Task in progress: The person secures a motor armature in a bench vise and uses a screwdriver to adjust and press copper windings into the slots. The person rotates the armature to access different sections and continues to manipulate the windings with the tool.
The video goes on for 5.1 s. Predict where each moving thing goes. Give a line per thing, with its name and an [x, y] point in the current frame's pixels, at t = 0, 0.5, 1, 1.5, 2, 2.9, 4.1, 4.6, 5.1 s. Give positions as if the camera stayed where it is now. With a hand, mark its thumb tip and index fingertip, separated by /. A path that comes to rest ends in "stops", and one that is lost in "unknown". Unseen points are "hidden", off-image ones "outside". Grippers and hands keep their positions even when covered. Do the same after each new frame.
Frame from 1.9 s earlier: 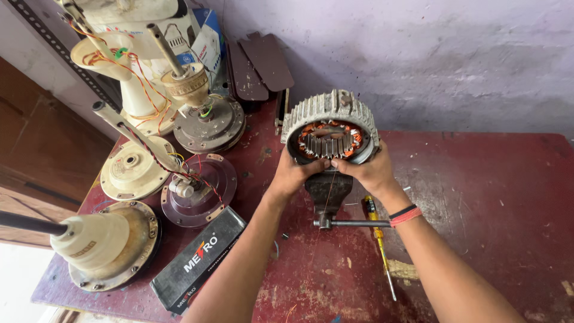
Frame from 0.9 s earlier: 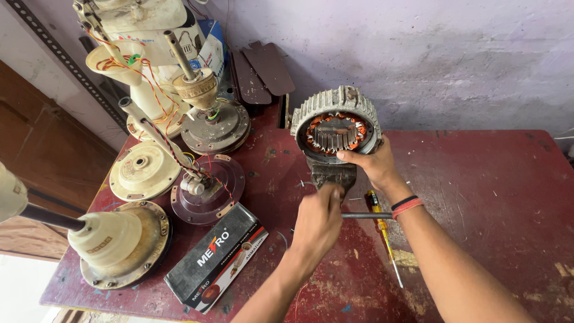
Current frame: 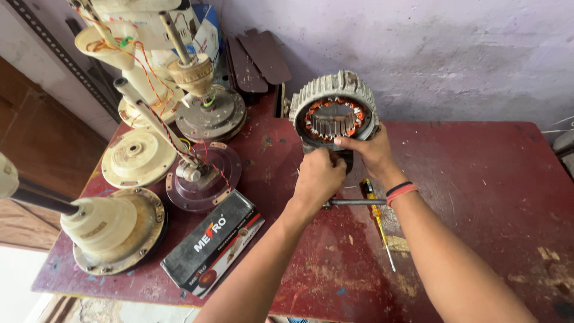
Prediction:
loose copper wire strand: [330, 161] [317, 279] [337, 220] [337, 220] [343, 183] [346, 169] [340, 156] [334, 186] [330, 168]
left hand: [341, 160]/[335, 159] [322, 286]/[329, 275] [329, 137]/[313, 111] [334, 145]/[325, 123] [335, 146]/[325, 123] [336, 147]/[321, 124] [327, 142]/[315, 128] [327, 141]/[317, 125] [328, 143]/[321, 120]
right hand: [337, 141]/[341, 117] [335, 144]/[341, 120] [337, 145]/[341, 123] [337, 143]/[342, 122] [340, 192]/[359, 174] [348, 159]/[348, 157] [336, 153]/[344, 148] [328, 205]/[333, 198] [326, 172]/[328, 170]

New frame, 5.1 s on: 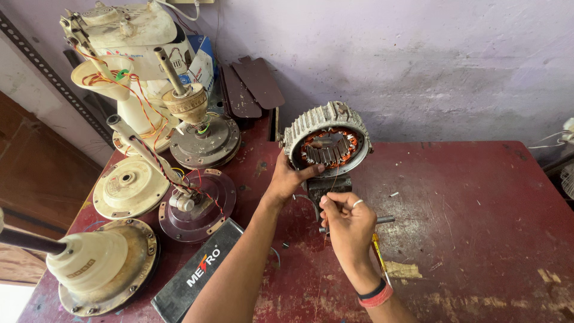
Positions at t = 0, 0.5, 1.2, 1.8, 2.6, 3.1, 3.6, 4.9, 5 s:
loose copper wire strand: [328, 196] [327, 180] [335, 211] [328, 210] [343, 180] [346, 190] [347, 198] [343, 186] [344, 186]
right hand: [324, 199]/[326, 197] [326, 179]/[328, 177] [331, 167]/[332, 165] [325, 184]/[326, 184] [342, 183]/[341, 192] [345, 195]/[344, 205] [347, 206]/[345, 217] [343, 190]/[341, 200] [342, 192]/[340, 201]

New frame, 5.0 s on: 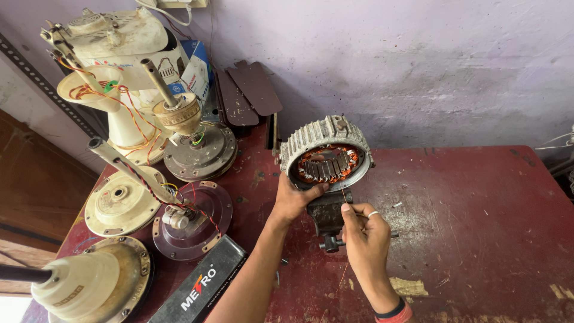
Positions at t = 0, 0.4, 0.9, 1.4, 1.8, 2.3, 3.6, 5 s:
ribbed motor housing with copper windings: [326, 154] [327, 155] [326, 155] [326, 154] [323, 154] [324, 151] [324, 152] [324, 131]
loose copper wire strand: [345, 201] [345, 210] [343, 213] [336, 223] stops
left hand: [329, 187]/[321, 162] [328, 188]/[323, 164] [330, 187]/[321, 163] [328, 186]/[320, 163] [327, 186]/[319, 162] [325, 183]/[317, 160] [318, 202]/[292, 188] [320, 169]/[309, 174]
right hand: [344, 208]/[342, 217] [346, 223]/[343, 232] [343, 226]/[342, 237] [354, 225]/[363, 217] [345, 181]/[365, 130] [331, 183]/[330, 158] [330, 183]/[333, 156] [328, 158]/[333, 142]

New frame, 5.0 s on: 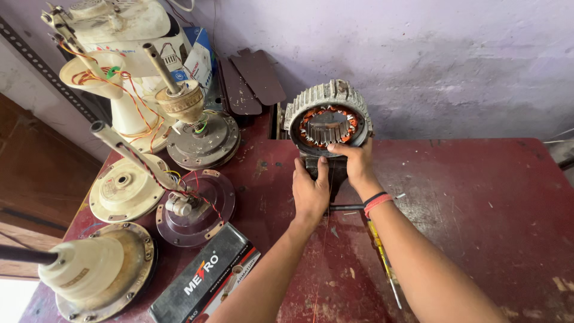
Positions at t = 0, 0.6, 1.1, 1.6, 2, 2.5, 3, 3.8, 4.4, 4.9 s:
loose copper wire strand: [328, 215] [328, 245] [323, 248] [323, 248] [323, 248] [330, 202] [320, 250] [329, 219] [315, 215] [315, 215]
left hand: [323, 156]/[312, 161] [340, 162]/[344, 169] [241, 297]/[252, 303] [342, 225]/[362, 235] outside/[287, 284] [335, 162]/[345, 164] [305, 320]/outside [323, 240]/[333, 242] [288, 230]/[272, 197] [328, 149]/[320, 125]

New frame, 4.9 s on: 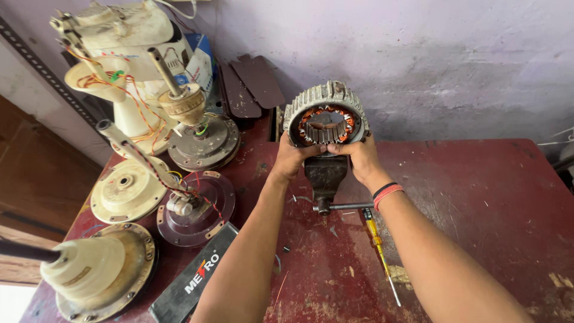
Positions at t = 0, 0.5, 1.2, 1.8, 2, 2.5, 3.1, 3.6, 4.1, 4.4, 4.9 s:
right hand: [331, 147]/[335, 127] [329, 144]/[330, 125] [331, 145]/[336, 124] [329, 148]/[332, 127] [332, 151]/[333, 131] [331, 151]/[331, 135] [333, 149]/[331, 137] [336, 144]/[335, 138] [334, 144]/[331, 139] [337, 146]/[333, 137] [335, 144]/[336, 138]

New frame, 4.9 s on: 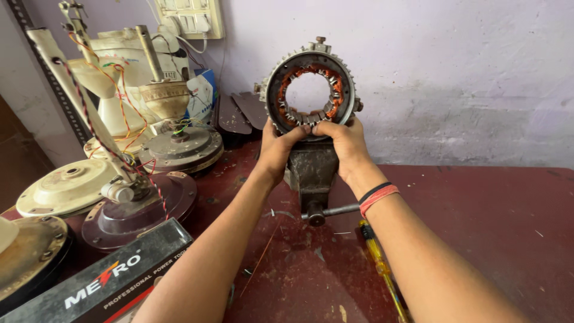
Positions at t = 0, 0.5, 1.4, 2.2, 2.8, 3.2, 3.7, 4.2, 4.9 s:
ribbed motor housing with copper windings: [309, 92] [312, 92] [306, 101] [311, 105] [308, 106] [311, 104] stops
yellow-handled screwdriver: [382, 266] [382, 266] [382, 266] [382, 266] [382, 266] [382, 266] [402, 259] [539, 149] [423, 122]
left hand: [307, 127]/[296, 111] [308, 128]/[298, 112] [302, 135]/[292, 117] [309, 140]/[298, 122] [309, 146]/[298, 117] [311, 145]/[300, 120] [310, 145]/[299, 121] [312, 143]/[301, 121] [313, 142]/[304, 123]
right hand: [318, 128]/[319, 122] [324, 125]/[323, 124] [318, 135]/[318, 134] [329, 139]/[328, 131] [380, 136]/[386, 123] [403, 242]/[423, 257] [417, 281]/[429, 290] [483, 162]/[477, 159] [359, 125]/[358, 125]

